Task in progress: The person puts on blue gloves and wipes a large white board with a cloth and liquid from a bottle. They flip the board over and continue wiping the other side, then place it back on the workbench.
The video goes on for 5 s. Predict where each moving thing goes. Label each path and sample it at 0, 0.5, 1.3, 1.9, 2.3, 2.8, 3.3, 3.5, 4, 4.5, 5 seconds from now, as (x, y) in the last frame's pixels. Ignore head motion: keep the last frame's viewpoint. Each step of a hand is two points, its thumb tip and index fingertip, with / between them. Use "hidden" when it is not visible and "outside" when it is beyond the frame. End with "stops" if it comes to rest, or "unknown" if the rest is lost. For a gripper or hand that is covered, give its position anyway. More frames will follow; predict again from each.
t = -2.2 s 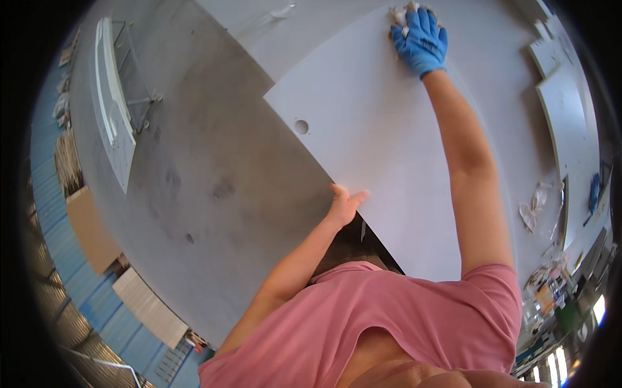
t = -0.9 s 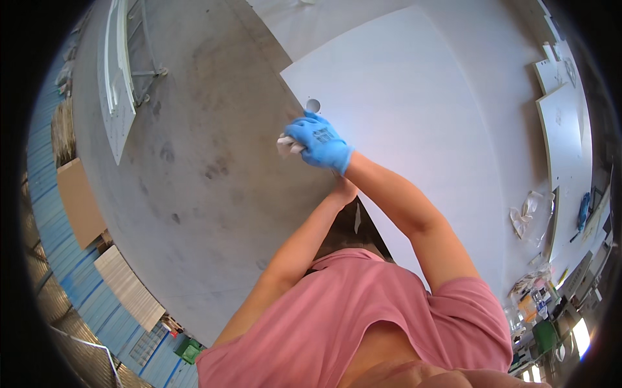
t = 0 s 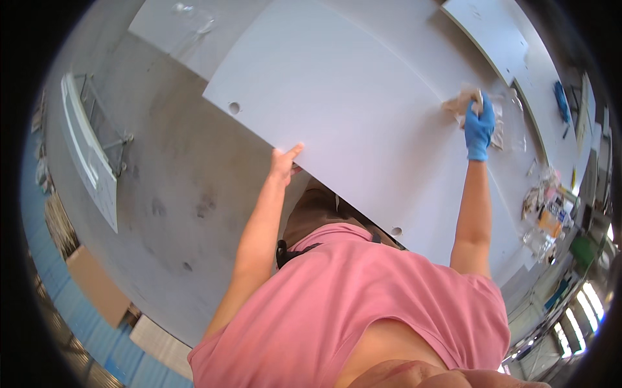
large white board: (374, 145) (401, 157) (385, 172) (372, 161) (382, 159) (445, 112) (474, 106) (476, 106) (477, 101) (443, 81) (446, 77)
left hand: (303, 143)/(296, 139) (289, 144)/(296, 149) (259, 167)/(279, 175) (262, 169)/(284, 172) (298, 172)/(324, 169) (337, 107)/(369, 104) (373, 72)/(399, 75) (379, 66)/(404, 72) (404, 83)/(384, 70) (378, 249)/(391, 251) (208, 102)/(195, 105)
right hand: (470, 100)/(475, 89) (461, 151)/(476, 143) (448, 156)/(456, 162) (461, 154)/(466, 169) (475, 155)/(480, 168) (563, 174)/(559, 182) (563, 161)/(564, 184) (561, 159)/(563, 183) (560, 148)/(565, 173) (546, 167)/(551, 177) (535, 161)/(548, 190)

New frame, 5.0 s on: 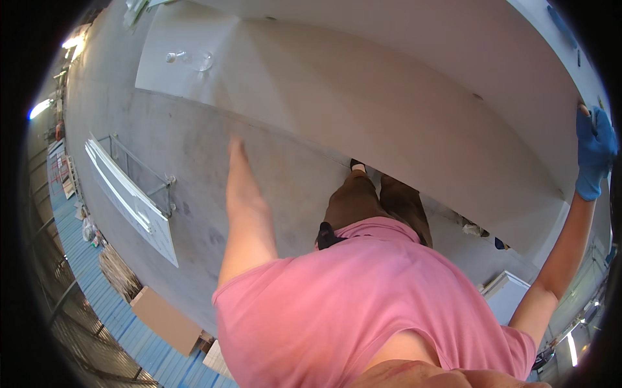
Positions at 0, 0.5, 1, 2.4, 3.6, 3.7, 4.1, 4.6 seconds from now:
large white board: (447, 34) (430, 33) (411, 134) (395, 127) (396, 108) stops
beige wiping cloth: (476, 44) (476, 44) (476, 44) (471, 33) (285, 89) (364, 47) (266, 23) (221, 76)
left hand: (236, 129)/(224, 134) (258, 74)/(279, 68) (285, 147)/(294, 142) (298, 147)/(307, 148) (217, 159)/(226, 158) (225, 155)/(232, 155) (235, 169)/(239, 169) (243, 186)/(246, 186)
right hand: (559, 89)/(583, 119) (554, 152)/(571, 145) (441, 220)/(441, 209) (469, 37)/(474, 26) (300, 98)/(299, 78) (366, 55)/(371, 40) (261, 41)/(252, 38) (238, 76)/(228, 59)

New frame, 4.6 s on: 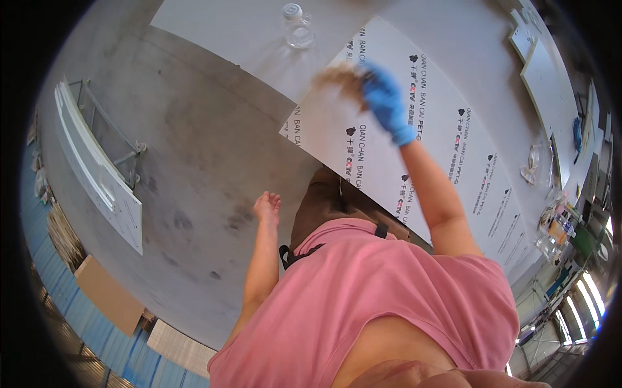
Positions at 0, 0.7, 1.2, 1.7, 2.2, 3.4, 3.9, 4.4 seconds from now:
beige wiping cloth: (342, 82) (283, 162) (276, 121) (319, 118) (358, 111) (360, 103) (345, 110) (352, 122)
left hand: (266, 190)/(267, 190) (246, 158)/(255, 157) (261, 122)/(277, 115) (291, 105)/(298, 101) (337, 101)/(340, 97) (320, 93)/(319, 87) (336, 107)/(348, 105) (340, 109)/(356, 112)
right hand: (365, 95)/(360, 67) (292, 153)/(282, 142) (293, 114)/(291, 100) (374, 121)/(365, 115) (399, 107)/(393, 101) (377, 104)/(380, 93) (358, 112)/(359, 98) (369, 120)/(343, 103)

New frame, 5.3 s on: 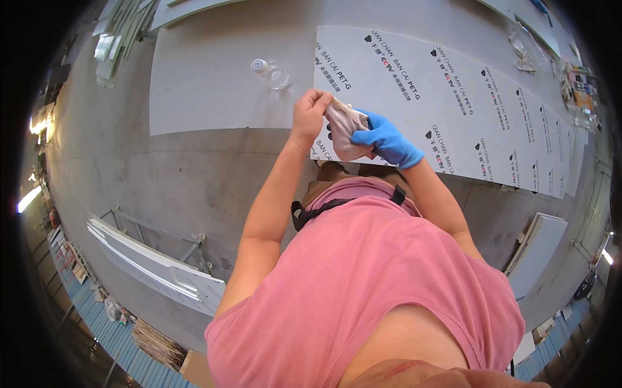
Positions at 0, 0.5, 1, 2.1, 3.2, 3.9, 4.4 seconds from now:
beige wiping cloth: (347, 131) (349, 128) (336, 122) (337, 106) (338, 82) (343, 88) (344, 116)
left hand: (330, 95)/(332, 97) (347, 122)/(342, 109) (342, 135)/(343, 125) (345, 115)/(329, 99) (338, 95)/(334, 73) (323, 92)/(319, 90) (331, 106)/(349, 101)
right hand: (353, 132)/(342, 121) (348, 121)/(341, 124) (352, 106)/(340, 108) (368, 104)/(343, 97) (376, 103)/(360, 92) (360, 95)/(357, 85) (365, 111)/(350, 94)

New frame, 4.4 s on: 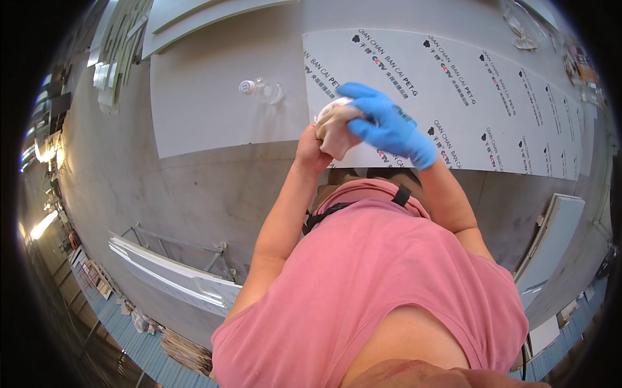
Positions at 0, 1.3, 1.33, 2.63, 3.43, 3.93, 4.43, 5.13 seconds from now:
beige wiping cloth: (337, 126) (343, 115) (342, 112) (371, 105) (363, 110) (331, 105) (303, 33) (303, 69)
clear plastic bottle with white cap: (262, 91) (262, 91) (262, 91) (350, 149) (342, 150) (248, 109) (249, 119) (247, 121)
left hand: (324, 116)/(343, 108) (324, 104)/(327, 107) (320, 104)/(314, 107) (359, 128)/(364, 140) (359, 151)/(346, 134) (274, 108)/(244, 104) (269, 111)/(240, 117) (269, 113)/(240, 116)
right hand: (355, 120)/(337, 105) (351, 101)/(337, 98) (354, 98)/(339, 95) (384, 94)/(364, 91) (378, 96)/(355, 96) (336, 120)/(329, 104) (302, 50)/(298, 36) (307, 86)/(299, 70)

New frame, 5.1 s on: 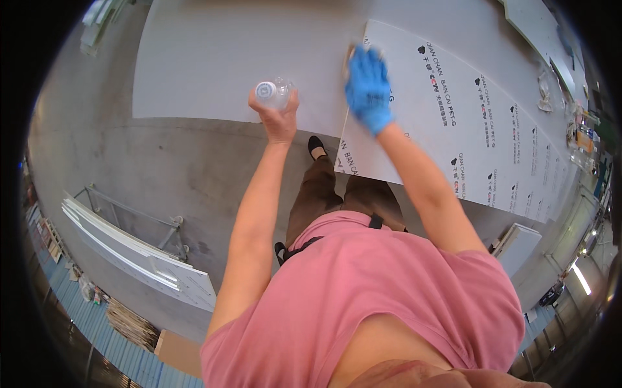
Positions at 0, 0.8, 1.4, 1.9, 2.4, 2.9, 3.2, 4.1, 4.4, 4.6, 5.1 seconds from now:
beige wiping cloth: (360, 56) (341, 154) (339, 153) (385, 152) (500, 177) (357, 113) (513, 171) (519, 146) (396, 32) (365, 22) (538, 137)
left hand: (299, 91)/(262, 84) (296, 87)/(257, 81) (298, 84)/(257, 80) (287, 107)/(250, 106) (299, 155)/(296, 156) (294, 154)/(294, 156) (314, 157)/(319, 157) (318, 166)/(319, 162) (316, 167)/(317, 163) (314, 166)/(315, 162) (306, 167)/(308, 164)
right hand: (355, 77)/(355, 56) (356, 172)/(345, 157) (345, 175)/(332, 162) (384, 173)/(385, 156) (490, 169)/(495, 165) (365, 129)/(365, 114) (508, 165)/(515, 161) (516, 139)/(520, 139) (390, 39)/(396, 25) (355, 41)/(357, 21) (533, 133)/(537, 127)

